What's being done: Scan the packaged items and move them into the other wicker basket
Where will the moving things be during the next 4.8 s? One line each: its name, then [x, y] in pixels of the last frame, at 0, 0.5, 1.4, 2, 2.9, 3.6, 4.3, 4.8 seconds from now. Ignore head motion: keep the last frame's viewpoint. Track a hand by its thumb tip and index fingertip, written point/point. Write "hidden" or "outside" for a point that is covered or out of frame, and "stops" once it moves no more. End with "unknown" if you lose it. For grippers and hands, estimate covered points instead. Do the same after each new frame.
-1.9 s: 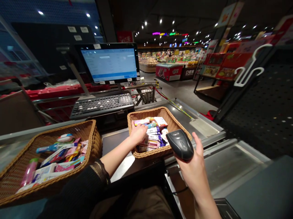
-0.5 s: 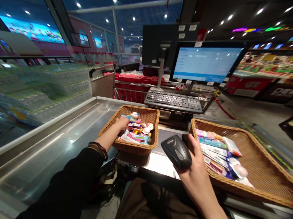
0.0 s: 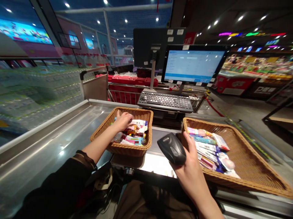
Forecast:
black barcode scanner: [172, 149] [174, 148] [212, 156] [235, 166] [281, 185] [207, 158] [202, 157] [195, 154]
white and purple flat packet: [139, 123] [159, 124] [183, 126] [217, 147] [207, 144] hidden hidden hidden
left hand: [130, 123]/[132, 121] [150, 120]/[152, 119] [170, 124]/[173, 122] [203, 145]/[204, 141] [191, 134]/[191, 131] [119, 139]/[123, 136] [123, 138]/[127, 135] [131, 127]/[137, 125]
right hand: [174, 155]/[172, 143] [179, 156]/[175, 143] [210, 162]/[213, 149] unknown

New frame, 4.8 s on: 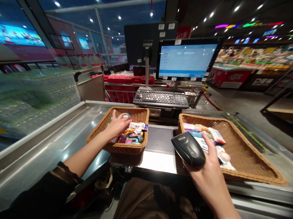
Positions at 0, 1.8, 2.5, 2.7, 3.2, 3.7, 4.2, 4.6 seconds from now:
black barcode scanner: [189, 150] [292, 185] [225, 158] [188, 148] [169, 149] [169, 153] stops
white and purple flat packet: [139, 127] [206, 140] [204, 141] stops
teal packet with colored stripes: [132, 141] [132, 141] [132, 141] [132, 141] [132, 141] [132, 141] [135, 129] [135, 130]
left hand: [127, 126]/[133, 124] [196, 139]/[196, 137] [183, 132]/[183, 130] [154, 130]/[154, 128] [130, 132]/[132, 133] [135, 139]/[135, 138] [135, 133]/[134, 128] [131, 138]/[132, 132]
right hand: [186, 156]/[186, 145] [279, 187]/[280, 177] [218, 163]/[220, 149] [187, 155]/[186, 144] [169, 156]/[165, 145] [170, 159]/[173, 137] [171, 160]/[175, 136] [171, 158]/[171, 139]

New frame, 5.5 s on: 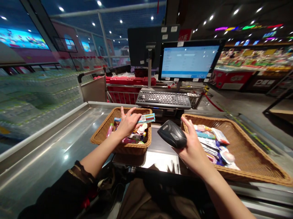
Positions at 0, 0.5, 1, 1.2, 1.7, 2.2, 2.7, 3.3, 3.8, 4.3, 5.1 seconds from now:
black barcode scanner: [173, 134] [172, 137] [174, 139] [187, 141] [266, 161] [266, 162] [250, 157] [185, 137] [196, 139] [215, 148] [191, 130]
teal packet with colored stripes: [146, 118] [155, 122] [158, 121] [169, 123] [206, 125] [201, 127] [196, 129] stops
blue and red candy stick: [121, 127] [121, 127] [121, 127] [121, 127] [121, 127] [121, 127] [121, 127] [121, 127] [126, 124] [143, 116] [164, 123]
left hand: [141, 124]/[142, 116] [148, 125]/[150, 119] [150, 126]/[152, 118] [161, 127]/[163, 120] [201, 128]/[199, 124] [195, 127]/[193, 126] [182, 127]/[186, 124] [121, 131]/[123, 127] [121, 127]/[122, 125] [140, 120]/[140, 116] [159, 124]/[162, 121]
right hand: [174, 144]/[171, 133] [176, 146]/[171, 135] [179, 147]/[173, 137] [190, 150]/[186, 136] [255, 165]/[258, 155] [258, 165]/[257, 158] [239, 161]/[248, 146] [181, 143]/[182, 135] [190, 146]/[198, 127] [206, 151]/[218, 134] [192, 140]/[190, 130]

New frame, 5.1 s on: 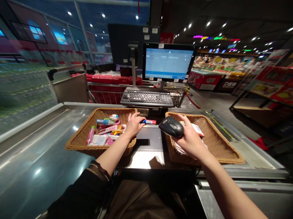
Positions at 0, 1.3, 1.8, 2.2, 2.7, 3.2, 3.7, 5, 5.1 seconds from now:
black barcode scanner: [172, 127] [174, 135] [231, 153] [235, 155] [212, 148] [185, 144] [183, 143] [168, 138] [168, 138]
blue and red candy stick: [148, 122] [150, 122] [182, 119] [180, 121] [177, 123] stops
light blue candy bottle: [104, 122] [104, 122] [104, 122] [104, 122] [104, 122] [107, 122] [106, 121] [155, 122] [156, 122]
left hand: [144, 124]/[146, 121] [145, 124]/[148, 121] [177, 119]/[178, 117] [175, 121]/[175, 122] [159, 114]/[159, 113] [101, 122]/[104, 119] [99, 120]/[102, 120] [149, 122]/[152, 118] [149, 122]/[152, 118]
right hand: [173, 136]/[170, 127] [175, 142]/[174, 132] [224, 156]/[226, 149] [227, 158]/[229, 149] [207, 152]/[207, 142] [180, 149]/[183, 136] [180, 148]/[189, 128] [173, 145]/[169, 138] [173, 145]/[169, 137]

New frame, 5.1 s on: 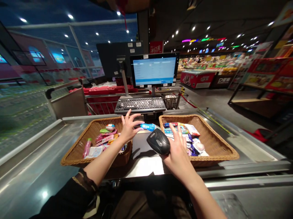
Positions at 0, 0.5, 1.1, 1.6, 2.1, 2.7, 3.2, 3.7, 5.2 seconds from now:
black barcode scanner: [158, 142] [171, 141] [234, 150] [243, 153] [227, 147] [190, 141] [141, 145] [142, 144] [142, 142]
light blue candy bottle: [148, 127] [158, 125] [186, 120] stops
white and blue candy egg: [110, 127] [110, 127] [110, 127] [110, 127] [110, 127] [110, 127] [110, 127] hidden [125, 124]
left hand: [142, 128]/[144, 124] [151, 125]/[153, 121] [181, 121]/[182, 119] [179, 121]/[179, 120] [178, 123]/[178, 119] [146, 135]/[146, 129] [106, 132]/[107, 129] [114, 127]/[117, 129] [121, 127]/[123, 121]
right hand: [164, 149]/[160, 141] [175, 148]/[172, 137] [227, 153]/[228, 147] [234, 156]/[243, 148] [222, 151]/[222, 145] [185, 146]/[187, 138] [142, 151]/[140, 142] [144, 149]/[142, 139] [145, 149]/[142, 140]

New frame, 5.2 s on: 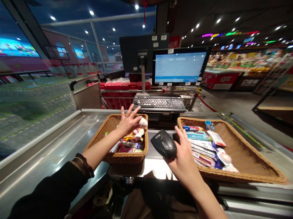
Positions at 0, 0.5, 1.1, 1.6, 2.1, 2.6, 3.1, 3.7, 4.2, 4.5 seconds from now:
black barcode scanner: [164, 144] [171, 146] [228, 138] [288, 135] [288, 142] [222, 139] [188, 140] [187, 145] [185, 145] [178, 143]
white and blue candy egg: [143, 122] [156, 126] [174, 127] [212, 134] [217, 133] hidden hidden hidden [212, 133] [212, 133]
flat lime green pack: [123, 126] [123, 126] [123, 126] [123, 126] [123, 126] [123, 126] [123, 126] [126, 127] [128, 120] [145, 125]
left hand: [139, 125]/[142, 119] [152, 128]/[155, 121] [165, 128]/[169, 121] [205, 138]/[203, 132] [207, 136]/[213, 127] [159, 128]/[160, 123] [120, 128]/[122, 125] [122, 132]/[124, 129] [123, 123]/[125, 122] [137, 127]/[139, 125]
right hand: [167, 152]/[164, 142] [177, 155]/[172, 140] [227, 148]/[227, 136] [285, 150]/[288, 135] outside/[291, 145] [229, 149]/[222, 138] [192, 147]/[187, 136] [195, 153]/[186, 140] [191, 153]/[183, 140] [184, 152]/[180, 144]

